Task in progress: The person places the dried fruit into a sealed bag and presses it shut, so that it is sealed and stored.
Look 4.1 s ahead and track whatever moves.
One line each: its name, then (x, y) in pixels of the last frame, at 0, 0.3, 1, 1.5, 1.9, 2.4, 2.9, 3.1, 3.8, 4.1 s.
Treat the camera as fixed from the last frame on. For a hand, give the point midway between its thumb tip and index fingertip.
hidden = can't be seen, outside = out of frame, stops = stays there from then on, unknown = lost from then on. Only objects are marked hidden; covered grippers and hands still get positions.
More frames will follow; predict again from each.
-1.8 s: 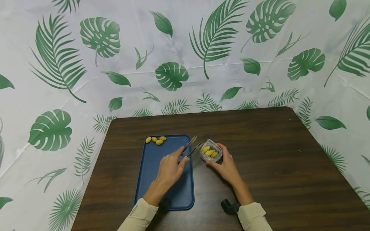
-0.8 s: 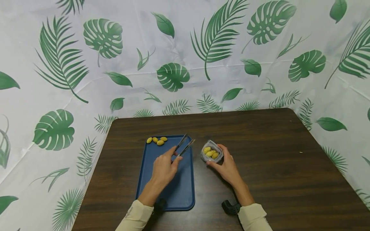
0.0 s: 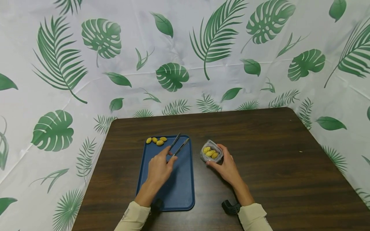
metal tongs: (174, 148) (173, 148) (170, 148) (169, 148) (168, 148) (164, 148) (161, 148) (160, 148) (158, 148) (157, 148)
left hand: (177, 151) (175, 152) (173, 151) (171, 151) (170, 152) (166, 152) (163, 151) (162, 151) (158, 151) (157, 152)

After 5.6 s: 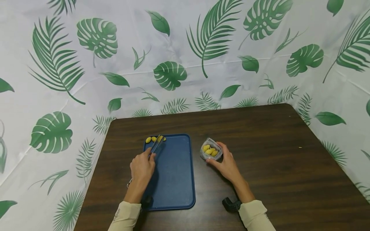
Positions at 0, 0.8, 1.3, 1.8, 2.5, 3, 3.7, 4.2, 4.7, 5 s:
metal tongs: (154, 148) (156, 147) (157, 147) (161, 148) (165, 149) (170, 150) (175, 150) (179, 152) (183, 153) (186, 153)
yellow oval dried fruit: (160, 139) (163, 137) (165, 137) (169, 138) (174, 139) (179, 140) (184, 141) (188, 142) (193, 143) (195, 144)
left hand: (155, 150) (157, 148) (159, 148) (162, 149) (166, 150) (172, 151) (176, 151) (180, 152) (185, 154) (187, 154)

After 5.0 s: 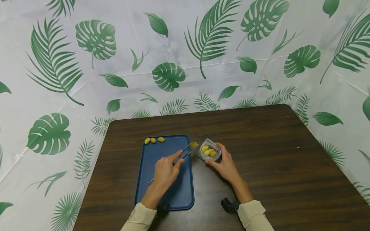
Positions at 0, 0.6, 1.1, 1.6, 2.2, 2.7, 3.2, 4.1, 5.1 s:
metal tongs: (184, 154) (187, 156) (191, 157) (194, 158) (195, 157) (196, 154) (185, 150) (173, 146) (166, 143)
yellow oval dried fruit: (194, 145) (198, 147) (201, 149) (206, 149) (207, 149) (212, 149) stops
left hand: (185, 155) (189, 156) (193, 157) (197, 157) (198, 157) (196, 154) (186, 151) (175, 147) (167, 145)

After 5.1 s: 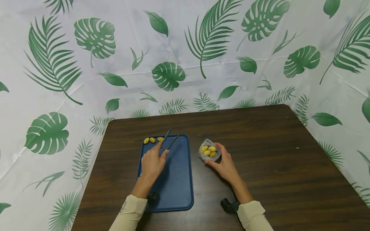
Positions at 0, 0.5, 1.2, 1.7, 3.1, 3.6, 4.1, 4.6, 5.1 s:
metal tongs: (166, 143) (163, 143) (160, 143) (158, 144) (157, 144) (157, 144) (157, 143) (161, 142) (164, 143)
yellow oval dried fruit: (160, 139) (160, 139) (160, 139) (160, 139) (161, 137) (162, 135) (164, 133) (167, 132) (172, 133)
left hand: (167, 145) (165, 145) (161, 146) (159, 146) (157, 146) (157, 145) (159, 145) (162, 144) (166, 144)

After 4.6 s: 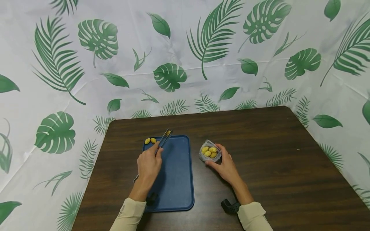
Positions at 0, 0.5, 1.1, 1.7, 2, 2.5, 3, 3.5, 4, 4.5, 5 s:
metal tongs: (162, 142) (166, 143) (170, 145) (174, 146) (176, 147) (178, 148) (181, 150) (185, 151) (188, 153) (191, 153) (196, 155)
yellow oval dried fruit: (168, 133) (173, 133) (179, 135) (182, 136) (185, 137) (188, 139) (192, 141) (195, 142) (199, 144) (202, 146) (206, 149)
left hand: (163, 144) (167, 145) (172, 146) (175, 147) (177, 148) (179, 148) (182, 150) (186, 152) (190, 153) (193, 154) (196, 155)

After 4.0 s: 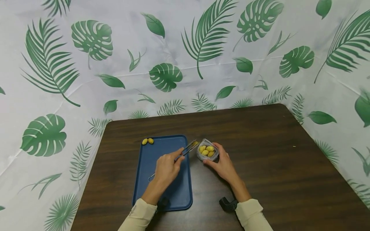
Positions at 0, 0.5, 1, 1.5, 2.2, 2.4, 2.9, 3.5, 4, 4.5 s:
metal tongs: (185, 152) (188, 153) (193, 154) (185, 150) (174, 148) (171, 147) (167, 147) (161, 145) (157, 145) (152, 145)
yellow oval dried fruit: (196, 144) (199, 145) (203, 148) stops
left hand: (186, 152) (190, 153) (193, 155) (186, 151) (175, 149) (173, 149) (169, 149) (162, 148) (158, 148) (153, 148)

